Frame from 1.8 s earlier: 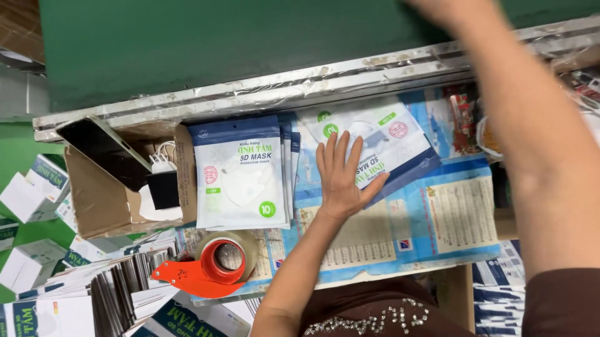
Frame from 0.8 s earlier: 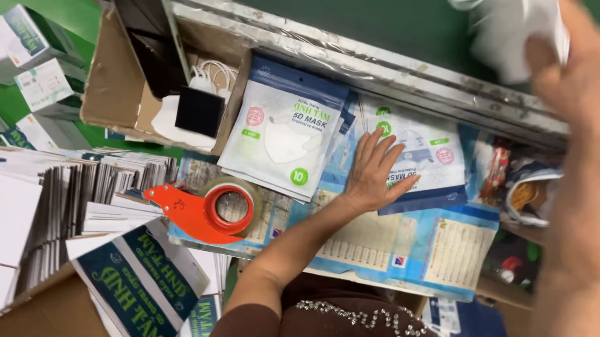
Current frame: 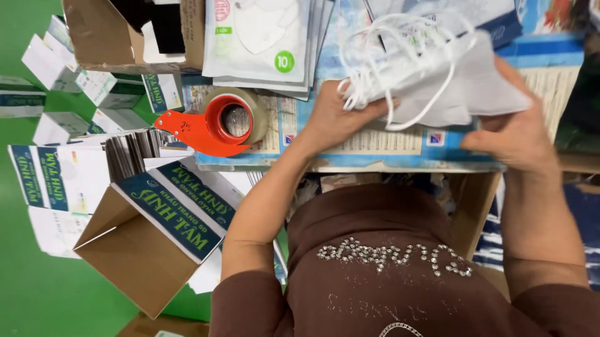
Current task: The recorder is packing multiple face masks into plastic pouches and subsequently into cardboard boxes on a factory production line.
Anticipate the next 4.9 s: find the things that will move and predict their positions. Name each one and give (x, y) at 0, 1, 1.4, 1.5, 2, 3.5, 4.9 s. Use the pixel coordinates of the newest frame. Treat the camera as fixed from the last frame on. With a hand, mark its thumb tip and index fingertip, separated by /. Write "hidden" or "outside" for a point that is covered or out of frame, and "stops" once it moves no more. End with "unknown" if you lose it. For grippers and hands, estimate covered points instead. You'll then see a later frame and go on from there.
stack of white face masks: (431, 77) (438, 111) (440, 174) (444, 185) (549, 75) hidden hidden
white and blue mask pouch: (450, 19) (450, 19) (450, 19) (450, 19) (442, 1) (464, 93) (491, 142)
left hand: (389, 105)/(390, 89) (385, 161)/(410, 133) (420, 168)/(446, 149) (419, 169)/(448, 157) (446, 63)/(452, 54) (498, 147)/(509, 130) (494, 113)/(483, 108)
right hand: (455, 128)/(470, 69) (443, 161)/(453, 140) (425, 161)/(427, 118) (429, 166)/(424, 125) (509, 85)/(505, 71) (487, 139)/(505, 98) (495, 154)/(502, 151)

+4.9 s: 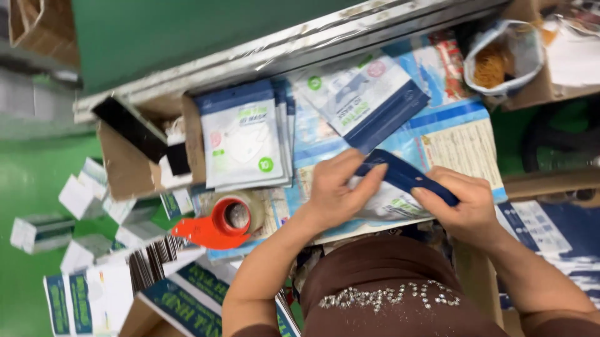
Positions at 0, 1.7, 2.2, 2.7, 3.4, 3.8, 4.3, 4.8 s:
white and blue mask pouch: (398, 187) (509, 263) outside (330, 277) (241, 128) (276, 182) (394, 213) hidden
stack of filled mask pouches: (244, 136) (244, 136) (244, 136) (244, 136) (240, 133) (268, 175) (382, 195) (317, 170)
left hand: (382, 169)/(376, 167) outside outside (280, 252)/(273, 226) (232, 143)/(195, 134) (266, 190)/(234, 167) (360, 219)/(318, 169) (292, 186)/(305, 169)
right hand: (412, 194)/(417, 191) outside unknown

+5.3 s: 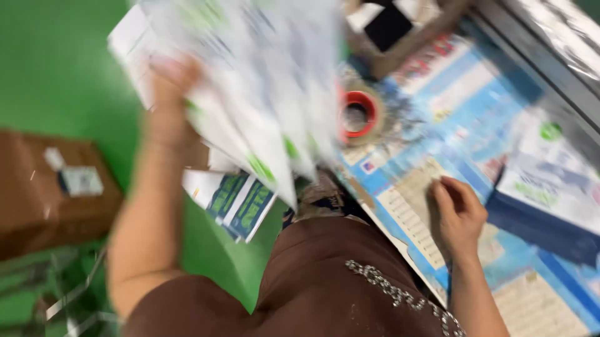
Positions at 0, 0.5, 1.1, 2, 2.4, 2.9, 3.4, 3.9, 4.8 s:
stack of filled mask pouches: (262, 80) (236, 93) (238, 116) stops
stack of white face masks: hidden hidden hidden outside outside (585, 141) (460, 196) (454, 206) (558, 265)
white and blue mask pouch: (553, 187) (553, 187) (553, 187) (553, 187) (553, 187) (553, 187) (553, 187) (553, 187) (587, 155)
left hand: (204, 74)/(197, 55) (221, 87)/(208, 81) (238, 96)/(221, 72) (486, 131)/(488, 128) (478, 132)/(480, 130) (475, 129)/(481, 120) (440, 194)/(458, 178) (416, 216)/(463, 203) (522, 187)/(533, 188)
right hand: (435, 190)/(438, 182) (444, 189)/(450, 181) (448, 198)/(454, 190) outside outside (597, 186)/outside (438, 218)/(496, 195) (439, 239)/(468, 225) (525, 238)/(530, 229)

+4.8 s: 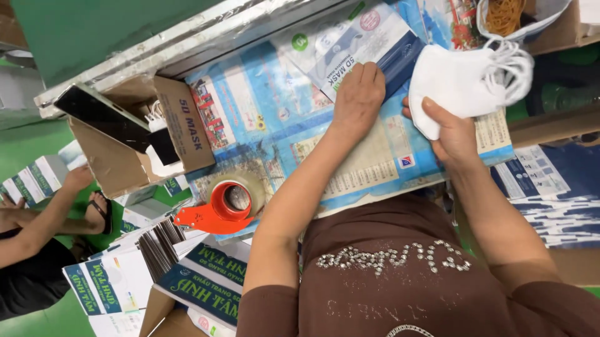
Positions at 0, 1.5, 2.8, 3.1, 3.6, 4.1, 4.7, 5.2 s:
stack of white face masks: (464, 82) (414, 137) hidden hidden hidden hidden hidden hidden
white and blue mask pouch: (352, 51) (339, 117) (405, 175) (411, 161) (383, 148) (391, 151) (271, 108) (229, 129)
left hand: (375, 89)/(378, 82) (392, 143)/(380, 122) (437, 170)/(421, 167) (406, 153)/(408, 147) (390, 126)/(381, 117) (402, 152)/(400, 130) (270, 120)/(226, 88) (363, 126)/(330, 74)
right hand: (426, 102)/(421, 90) (390, 139)/(394, 104) (404, 144)/(414, 93) (421, 158)/(425, 149) (420, 151)/(424, 140) (413, 145)/(413, 136) (431, 116)/(433, 121) (357, 81)/(360, 55)

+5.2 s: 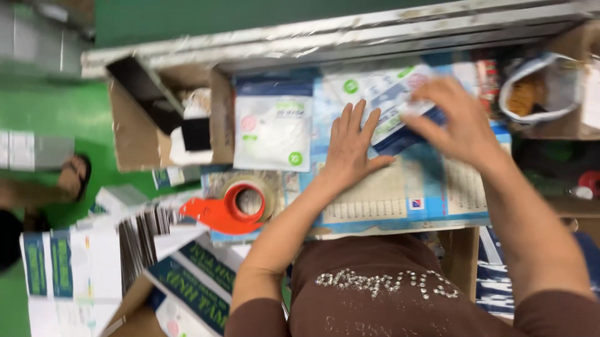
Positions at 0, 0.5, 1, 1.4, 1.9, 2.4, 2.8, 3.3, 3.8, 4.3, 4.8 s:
stack of white face masks: hidden hidden hidden hidden outside (467, 3) (418, 62) (364, 184) (376, 193) (396, 228) (474, 157)
left hand: (391, 162)/(378, 109) (407, 172)/(392, 113) (346, 122)/(327, 106) (352, 125)/(333, 108) (355, 123)/(334, 104) (355, 122)/(333, 103) (345, 138)/(332, 106) (361, 197)/(362, 172) (369, 219)/(372, 191) (377, 218)/(392, 207) (401, 145)/(403, 141)
right hand: (407, 121)/(416, 101) outside outside outside outside unknown

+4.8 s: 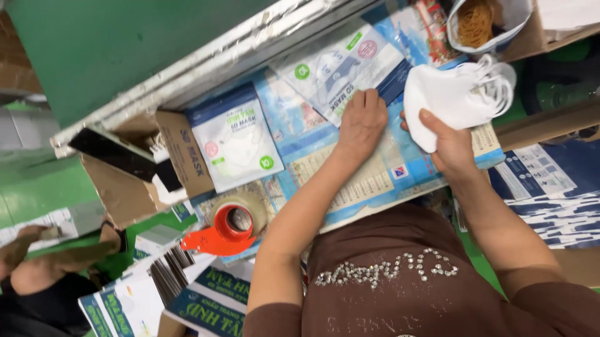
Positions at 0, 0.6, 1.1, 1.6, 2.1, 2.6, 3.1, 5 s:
stack of white face masks: (455, 98) (444, 103) (427, 114) (417, 145) hidden hidden hidden hidden
white and blue mask pouch: (342, 73) (355, 69) (354, 85) (359, 127) (402, 167) (392, 183) (376, 175) (219, 147)
left hand: (376, 112)/(376, 108) (382, 105)/(383, 96) (380, 113)/(374, 108) (404, 149)/(391, 130) (405, 166)/(397, 127) (398, 169)/(391, 161) (362, 149)/(358, 142) (319, 128)/(293, 108)
right hand: (422, 114)/(418, 100) (416, 118)/(417, 95) (398, 125)/(394, 106) (389, 142)/(392, 119) (408, 173)/(400, 152) (407, 167)/(408, 157) (427, 171)/(431, 163) unknown

